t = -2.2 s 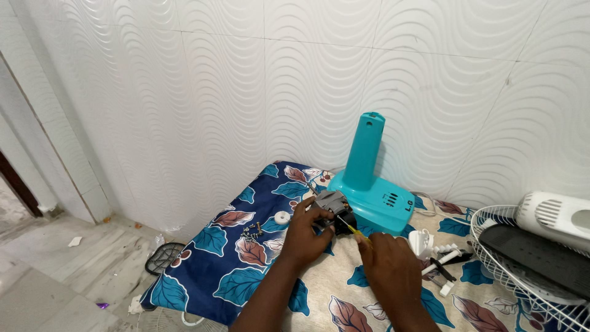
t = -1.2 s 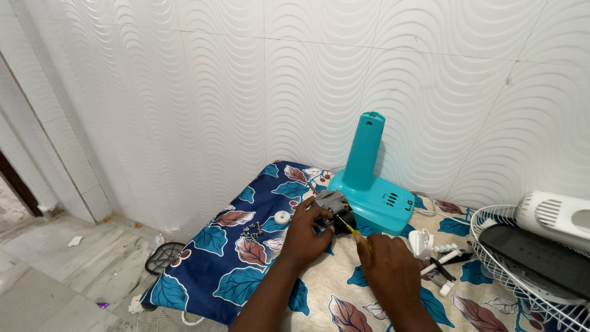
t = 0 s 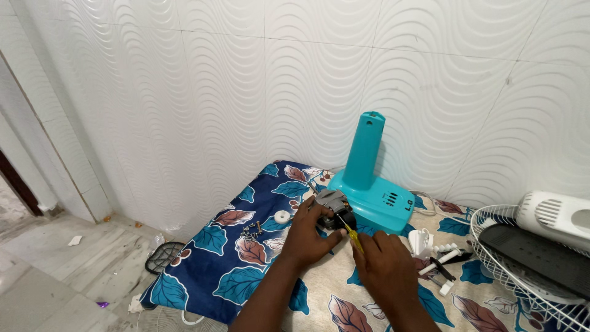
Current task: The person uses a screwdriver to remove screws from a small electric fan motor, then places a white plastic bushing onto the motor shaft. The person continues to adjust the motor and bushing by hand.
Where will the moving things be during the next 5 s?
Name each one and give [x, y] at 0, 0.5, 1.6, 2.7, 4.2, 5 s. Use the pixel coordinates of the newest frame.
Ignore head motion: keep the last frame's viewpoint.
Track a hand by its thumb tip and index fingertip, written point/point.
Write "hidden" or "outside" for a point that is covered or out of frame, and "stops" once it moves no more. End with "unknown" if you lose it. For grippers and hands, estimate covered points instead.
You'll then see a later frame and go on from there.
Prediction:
right hand: [355, 248]/[361, 237] [354, 243]/[364, 249] [354, 245]/[360, 238] [352, 245]/[358, 233] [353, 244]/[360, 234] [353, 241]/[361, 240]

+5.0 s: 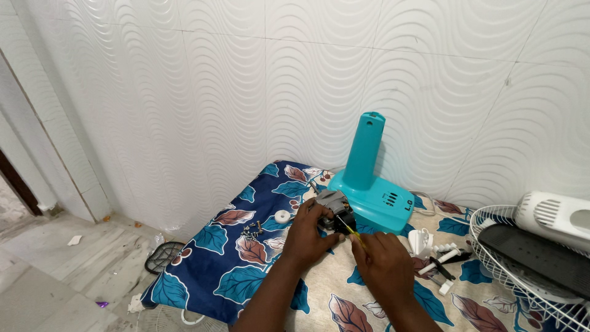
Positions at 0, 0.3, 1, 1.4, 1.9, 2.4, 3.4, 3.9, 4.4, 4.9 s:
yellow-handled screwdriver: [356, 235] [358, 236] [375, 232] [364, 241] [365, 230] [366, 224] [346, 238] [344, 238] [339, 237] [347, 232]
left hand: [344, 240]/[330, 215] [343, 240]/[330, 215] [332, 223]/[321, 200] [334, 224]/[322, 201] [332, 223]/[319, 199] [330, 214]/[321, 203] [320, 209]/[316, 215] [321, 210]/[318, 218] [324, 210]/[317, 219] [322, 216]/[317, 216]
right hand: [353, 241]/[361, 240] [353, 241]/[363, 240] [360, 239]/[365, 219] [341, 250]/[356, 236] [337, 239]/[357, 236] [341, 236]/[356, 229] [342, 244]/[344, 229] [339, 239]/[342, 226] [335, 242]/[338, 229] [344, 240]/[346, 222]

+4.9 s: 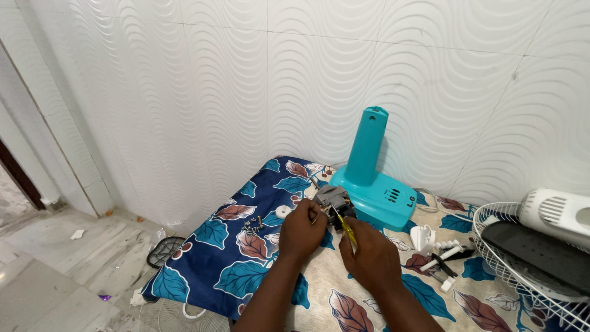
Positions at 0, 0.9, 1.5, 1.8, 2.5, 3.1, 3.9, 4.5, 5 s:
yellow-handled screwdriver: [348, 229] [354, 220] [357, 219] [353, 220] [360, 224] [362, 223] [361, 225] [353, 232] [357, 228]
left hand: [323, 212]/[318, 212] [333, 220]/[328, 216] [330, 212]/[321, 193] [332, 215]/[320, 195] [331, 219]/[316, 186] [338, 220]/[320, 183] [343, 223]/[323, 191] [327, 224]/[313, 206] [330, 225]/[306, 187]
right hand: [345, 237]/[348, 219] [347, 228]/[361, 214] [347, 227]/[358, 216] [346, 226]/[357, 217] [349, 227]/[359, 215] [363, 233]/[365, 214] [361, 232]/[366, 220] [354, 242]/[353, 224] [353, 231]/[360, 224]

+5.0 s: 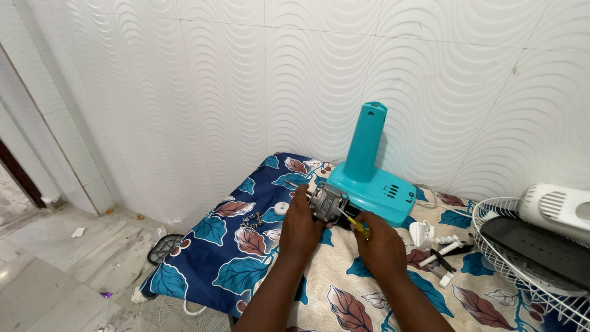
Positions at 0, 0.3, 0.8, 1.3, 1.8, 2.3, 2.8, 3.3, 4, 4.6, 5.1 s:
yellow-handled screwdriver: [356, 224] [366, 216] [368, 225] [364, 232] [367, 241] stops
white plastic shaft with black cover plate: [439, 255] [439, 255] [439, 255] [439, 255] [435, 249] [432, 243] [429, 237] [392, 225] [383, 227] stops
left hand: [329, 222]/[305, 184] [329, 226]/[310, 186] [331, 220]/[307, 189] [332, 218]/[308, 189] [331, 223]/[314, 189] [330, 222]/[315, 187] [331, 223]/[316, 191] [328, 218]/[312, 184] [337, 221]/[329, 190] stops
right hand: [353, 227]/[360, 220] [360, 218]/[363, 220] [351, 225]/[371, 218] [357, 241]/[365, 226] [413, 235]/[421, 228] [419, 247]/[450, 225] [412, 237]/[434, 212] [385, 236]/[406, 202] [373, 236]/[391, 211] [374, 234]/[396, 212] [371, 234]/[395, 215]

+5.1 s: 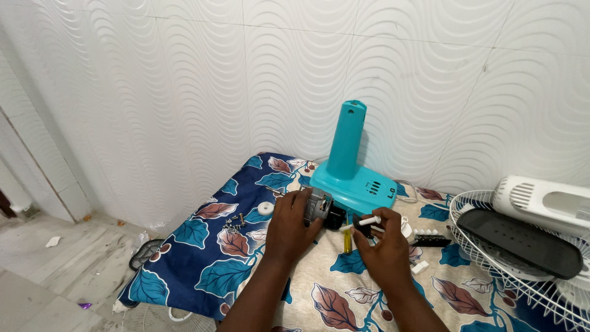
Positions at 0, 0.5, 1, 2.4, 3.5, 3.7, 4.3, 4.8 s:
white plastic shaft with black cover plate: [361, 225] [370, 232] [374, 215] stops
left hand: [320, 222]/[309, 189] [313, 212]/[298, 184] [325, 227]/[319, 192] [325, 232]/[306, 190] [332, 232]/[302, 196] [316, 225]/[304, 192] [271, 214]/[258, 201] [268, 214]/[258, 204]
right hand: [354, 230]/[376, 211] [359, 232]/[366, 210] [340, 232]/[350, 214] [345, 229]/[344, 210] [331, 230]/[343, 208] [331, 230]/[343, 210] [329, 232]/[343, 212] [326, 233]/[330, 227]

